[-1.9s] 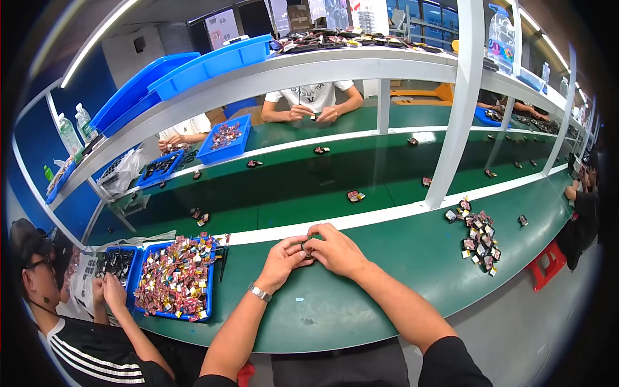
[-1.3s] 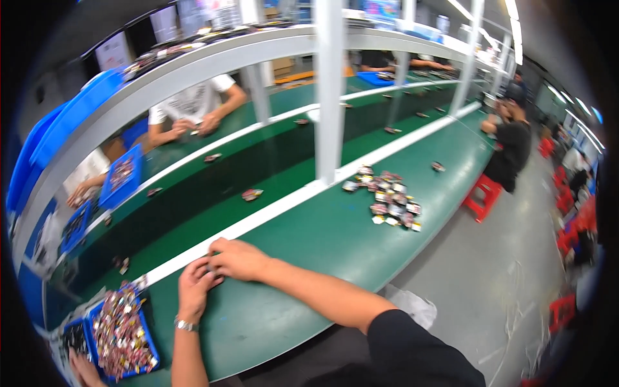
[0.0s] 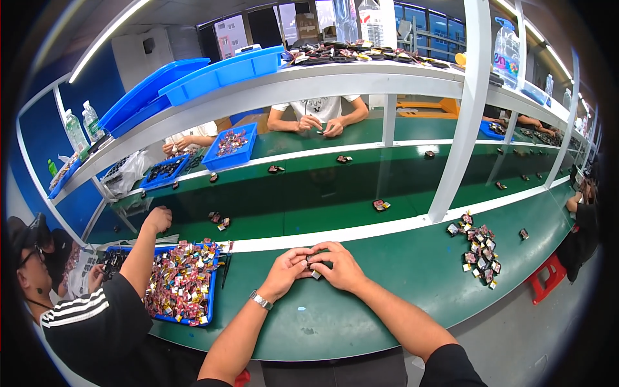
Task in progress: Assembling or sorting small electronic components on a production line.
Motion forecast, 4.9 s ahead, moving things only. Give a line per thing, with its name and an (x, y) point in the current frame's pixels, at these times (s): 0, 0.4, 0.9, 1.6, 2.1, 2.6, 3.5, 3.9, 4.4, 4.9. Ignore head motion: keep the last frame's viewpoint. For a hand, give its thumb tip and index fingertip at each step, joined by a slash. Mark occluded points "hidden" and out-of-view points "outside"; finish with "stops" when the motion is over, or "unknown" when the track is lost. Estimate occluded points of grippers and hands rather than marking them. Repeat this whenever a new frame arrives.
small black component with pink circuit board: (312, 266) (308, 264) (309, 260) (310, 255) (333, 204) (355, 205) stops
small black component with pink circuit board: (224, 223) (224, 223) (224, 223) (224, 223) (224, 223) (229, 225) (295, 266) (303, 261) stops
left hand: (305, 261)/(312, 252) (306, 261)/(310, 254) (305, 260)/(310, 250) (305, 259)/(310, 249) (294, 245)/(295, 239) (271, 242)/(269, 238) (302, 258)/(303, 250) (307, 265)/(306, 250) (307, 264)/(308, 251) (308, 267)/(312, 251)
right hand: (314, 268)/(311, 262) (311, 268)/(306, 262) (314, 261)/(314, 256) (311, 262)/(312, 254) (329, 209)/(332, 203) (258, 217)/(264, 212) (311, 262)/(314, 248) (311, 256)/(310, 246) (316, 264)/(311, 257) (312, 264)/(313, 262)

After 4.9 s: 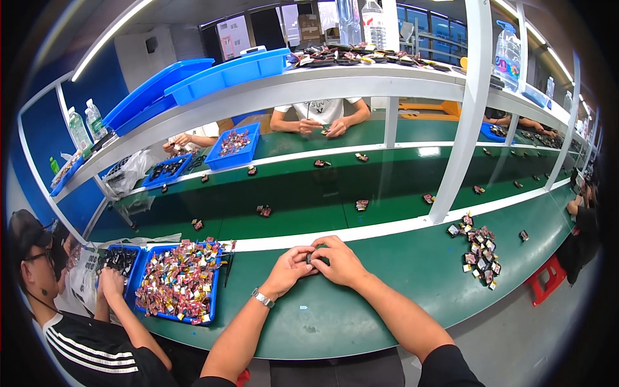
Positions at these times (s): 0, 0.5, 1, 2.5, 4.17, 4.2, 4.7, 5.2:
small black component with pink circuit board: (310, 259) (313, 259) (310, 259) (309, 258) (364, 208) stops
small black component with pink circuit board: (264, 210) (264, 210) (264, 210) (264, 210) (298, 211) (294, 216) (299, 264) (311, 259)
left hand: (311, 266)/(315, 250) (308, 259)/(314, 250) (305, 258)/(310, 251) (304, 255)/(309, 249) (294, 245)/(295, 240) (289, 243)/(291, 240) (305, 255)/(313, 245) (305, 259)/(311, 248)
right hand: (315, 263)/(316, 261) (315, 265)/(314, 261) (312, 265)/(309, 260) (311, 260)/(310, 254) (312, 220)/(316, 195) (310, 225)/(312, 199) (318, 264)/(312, 254) (316, 263)/(315, 260)

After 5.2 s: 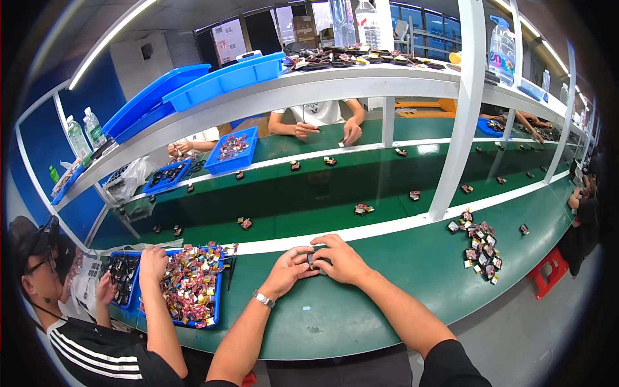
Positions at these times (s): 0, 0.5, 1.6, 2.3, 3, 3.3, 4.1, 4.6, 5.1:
small black component with pink circuit board: (311, 260) (312, 262) (308, 257) (305, 257) (311, 262) (317, 245) (352, 207) stops
small black component with pink circuit board: (245, 223) (245, 223) (245, 223) (245, 223) (245, 223) (245, 223) (288, 244) (307, 262) (305, 259)
left hand: (306, 261)/(312, 250) (308, 262)/(312, 253) (303, 259)/(305, 250) (302, 256)/(306, 248) (307, 257)/(310, 252) (303, 254)/(300, 241) (273, 239)/(277, 239) (312, 259)/(315, 248) (305, 255)/(309, 248)
right hand: (317, 264)/(316, 262) (316, 267)/(314, 263) (312, 263)/(308, 256) (312, 261)/(310, 255) (313, 256)/(314, 251) (321, 237)/(325, 233) (307, 244)/(307, 228) (319, 257)/(316, 247) (318, 261)/(312, 254)

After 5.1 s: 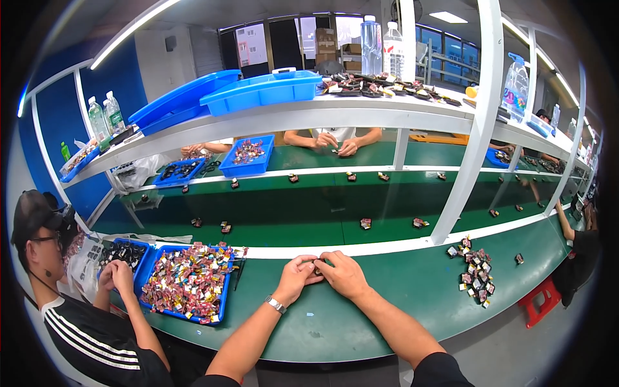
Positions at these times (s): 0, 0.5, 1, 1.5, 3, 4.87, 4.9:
right hand: (325, 271)/(321, 264) (327, 273)/(321, 265) (326, 274)/(324, 269) (323, 277)/(323, 273) (322, 277)/(319, 270) (327, 260)/(328, 256) (329, 256)/(331, 252)

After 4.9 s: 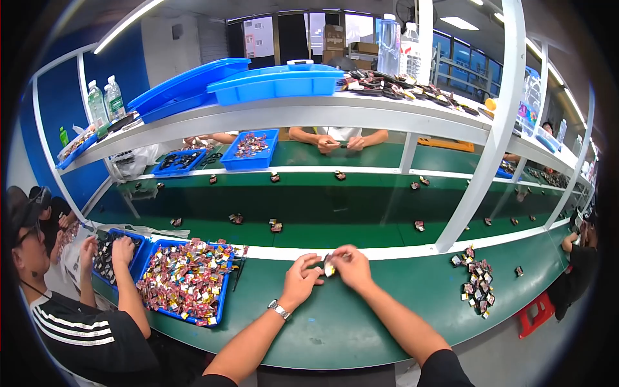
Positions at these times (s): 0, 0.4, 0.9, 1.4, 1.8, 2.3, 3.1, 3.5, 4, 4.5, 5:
small black component with pink circuit board: (330, 264) (365, 230) stops
small black component with pink circuit board: (276, 225) (276, 225) (304, 259) (323, 267) (323, 268) stops
left hand: (317, 269)/(318, 258) (300, 259)/(299, 253) (283, 251)/(283, 249) (312, 266)/(317, 256) (312, 269)/(315, 258) (316, 274)/(318, 261) (314, 270)/(318, 262) stops
right hand: (333, 259)/(334, 255) (312, 224)/(325, 217) (316, 263)/(312, 242) (321, 271)/(325, 261) (324, 271)/(322, 265) (323, 277)/(323, 272) (321, 276)/(320, 273) (321, 276)/(318, 270) (319, 275)/(316, 269) (321, 272)/(320, 266) (319, 270)/(320, 265)

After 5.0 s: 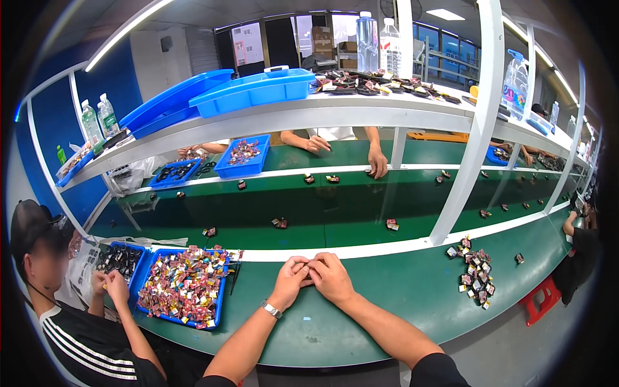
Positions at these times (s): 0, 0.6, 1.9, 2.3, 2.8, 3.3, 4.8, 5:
small black component with pink circuit board: (308, 269) (331, 216) (360, 230) stops
small black component with pink circuit board: (280, 223) (280, 223) (309, 267) (312, 270) (313, 272) (311, 273) (307, 268) (309, 267)
left hand: (307, 267)/(308, 262) (294, 260)/(294, 256) (305, 267)/(308, 260) stops
right hand: (311, 270)/(311, 264) (332, 222)/(338, 216) (318, 275)/(312, 268) (316, 274)/(316, 272) (315, 275)/(314, 272) (313, 275)/(311, 270) stops

